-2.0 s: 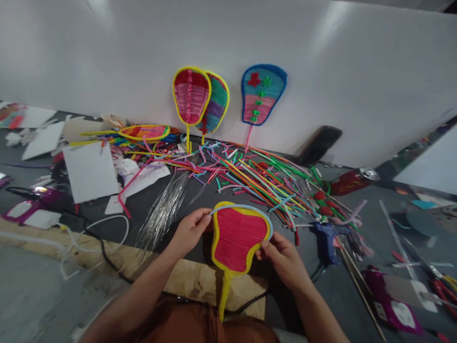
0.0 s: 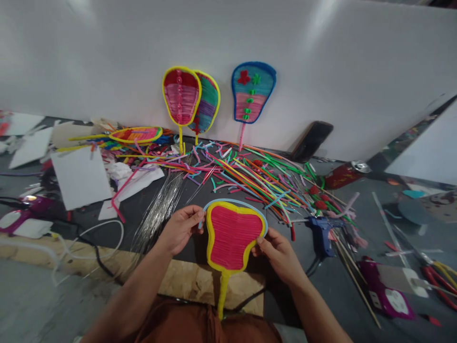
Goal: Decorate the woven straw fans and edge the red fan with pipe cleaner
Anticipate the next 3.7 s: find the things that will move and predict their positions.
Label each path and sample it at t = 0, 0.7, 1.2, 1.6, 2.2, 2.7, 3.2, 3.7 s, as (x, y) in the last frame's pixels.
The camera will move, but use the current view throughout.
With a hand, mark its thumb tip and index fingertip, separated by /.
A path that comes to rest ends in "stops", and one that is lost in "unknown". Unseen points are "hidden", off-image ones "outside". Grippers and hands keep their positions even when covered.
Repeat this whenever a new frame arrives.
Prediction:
red fan with yellow rim and handle: (233, 238) (230, 235) (229, 235) (228, 239) (227, 241) (224, 241) stops
long light blue pipe cleaner: (235, 200) (237, 201) (241, 184) (253, 219) (253, 214) (250, 213) (248, 214) (245, 213)
left hand: (207, 214)/(204, 217) (208, 216)/(207, 218) (220, 206)/(227, 188) (252, 212)/(254, 213) (249, 211)/(255, 213) (246, 211)/(252, 212) (245, 212)/(250, 213) (244, 209)/(246, 213)
right hand: (256, 237)/(252, 236) (248, 230)/(248, 233) (246, 229)/(250, 235) (247, 230)/(247, 233) (249, 235)/(247, 236) (243, 239)/(245, 237) (238, 243)/(245, 225) (236, 244)/(242, 216)

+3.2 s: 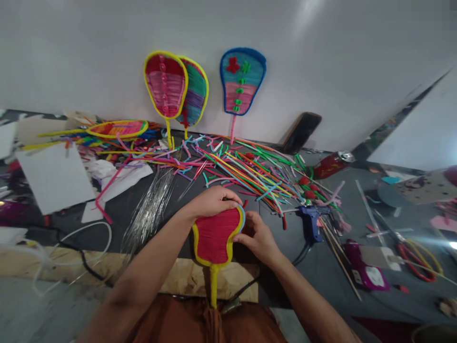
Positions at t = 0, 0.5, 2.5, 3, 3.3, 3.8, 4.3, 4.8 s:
red fan with yellow rim and handle: (216, 236) (215, 236) (221, 232) (224, 232) (225, 232) (222, 232) (223, 229) (221, 228)
long light blue pipe cleaner: (241, 208) (238, 206) (233, 197) (227, 197) (226, 196) (223, 197) (225, 196) (223, 193)
left hand: (237, 206)/(243, 207) (237, 203)/(238, 207) (224, 194)/(221, 202) (204, 200)/(207, 202) (201, 209)/(206, 210) (201, 221)/(206, 221) (204, 221)/(212, 219) (200, 220)/(203, 210)
right hand: (231, 237)/(238, 218) (230, 238)/(235, 211) (242, 225)/(240, 225) (245, 226)/(241, 226) (245, 226)/(242, 225) (244, 227)/(241, 227) (243, 227)/(243, 228) (239, 223)/(241, 225)

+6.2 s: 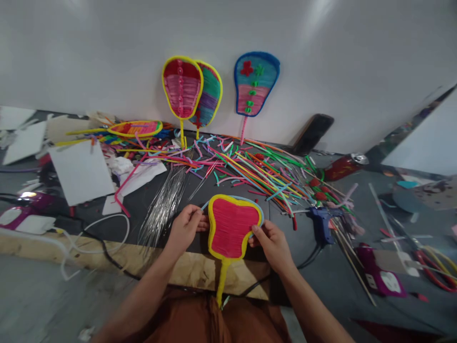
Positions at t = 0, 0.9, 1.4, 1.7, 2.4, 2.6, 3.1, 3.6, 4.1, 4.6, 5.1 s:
red fan with yellow rim and handle: (232, 228) (224, 227) stops
long light blue pipe cleaner: (233, 195) (227, 197) (224, 195) (223, 194) (223, 197) (224, 197) (224, 198) (224, 195) (224, 194) (223, 197) (239, 202)
left hand: (204, 211)/(202, 214) (196, 211)/(202, 205) (195, 209)/(202, 203) (195, 210)/(201, 203) (197, 214)/(203, 206) (197, 215)/(203, 207) (199, 217)/(204, 210) (199, 217)/(206, 213) (200, 212)/(205, 212) (205, 206)/(208, 204) (234, 197)/(237, 195)
right hand: (251, 225)/(251, 224) (249, 222)/(250, 211) (252, 214)/(248, 207) (255, 214)/(249, 208) (251, 217)/(247, 208) (251, 218)/(247, 209) (250, 222)/(245, 211) (248, 224)/(243, 209) (245, 227)/(243, 208) (247, 217)/(242, 208) (245, 217)/(241, 208)

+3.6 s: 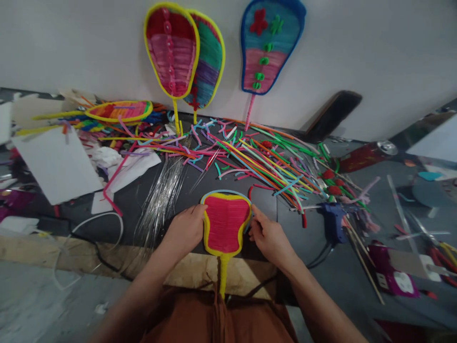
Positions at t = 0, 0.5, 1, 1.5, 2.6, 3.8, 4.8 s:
long light blue pipe cleaner: (226, 191) (226, 188) (226, 193) (244, 198) (224, 192) stops
left hand: (199, 216)/(206, 210) (201, 211)/(206, 209) (205, 204)/(209, 201) (238, 193)/(240, 190) (197, 207)/(202, 204) (195, 208)/(197, 198) (197, 216)/(198, 199)

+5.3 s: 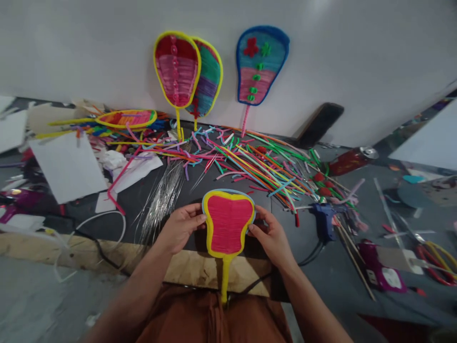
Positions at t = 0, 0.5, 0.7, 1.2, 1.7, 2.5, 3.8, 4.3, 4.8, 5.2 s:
long light blue pipe cleaner: (229, 190) (236, 191) (239, 191) (237, 191) (227, 190) (235, 222) (224, 249) (217, 248) (214, 248) (218, 253)
long light blue pipe cleaner: hidden hidden hidden hidden hidden hidden hidden hidden (290, 151) (293, 194)
short light blue pipe cleaner piece: (280, 188) (280, 188) (280, 188) (280, 188) (280, 188) hidden (282, 207) (275, 206) (268, 206) hidden
left hand: (209, 216)/(212, 209) (217, 211)/(219, 203) (217, 210)/(212, 191) (218, 211)/(211, 192) (197, 203)/(203, 194) (191, 212)/(196, 211) (233, 180)/(229, 178) (220, 181)/(217, 177) (220, 180)/(218, 179) (231, 184)/(230, 182)
right hand: (249, 224)/(253, 207) (255, 227)/(264, 202) (256, 230)/(261, 201) (254, 227)/(256, 202) (250, 220)/(242, 199) (243, 154)/(242, 156) (294, 151)/(286, 152) (233, 160)/(234, 163) (298, 98)/(291, 96) (243, 185)/(237, 185)

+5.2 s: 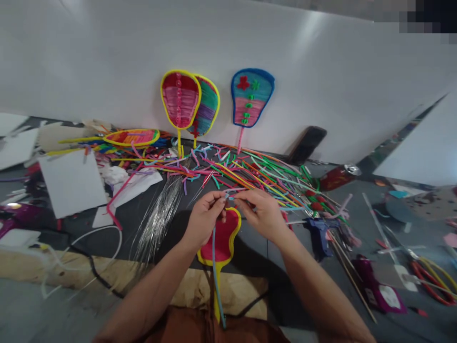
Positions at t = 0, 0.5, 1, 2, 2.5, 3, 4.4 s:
long light blue pipe cleaner: (284, 209) (284, 208) (288, 219) (286, 217) (291, 220) (300, 221) (301, 224)
left hand: (228, 199)/(227, 197) (231, 201)/(232, 204) (233, 202)/(231, 204) (233, 204)/(232, 209) (236, 205)/(234, 211) (238, 214)/(242, 219) (233, 210)/(242, 207)
right hand: (238, 200)/(233, 200) (237, 203)/(232, 202) (239, 205)/(231, 199) (239, 206)/(233, 208) (244, 210)/(235, 210) (243, 212)/(248, 224) (250, 210)/(245, 213)

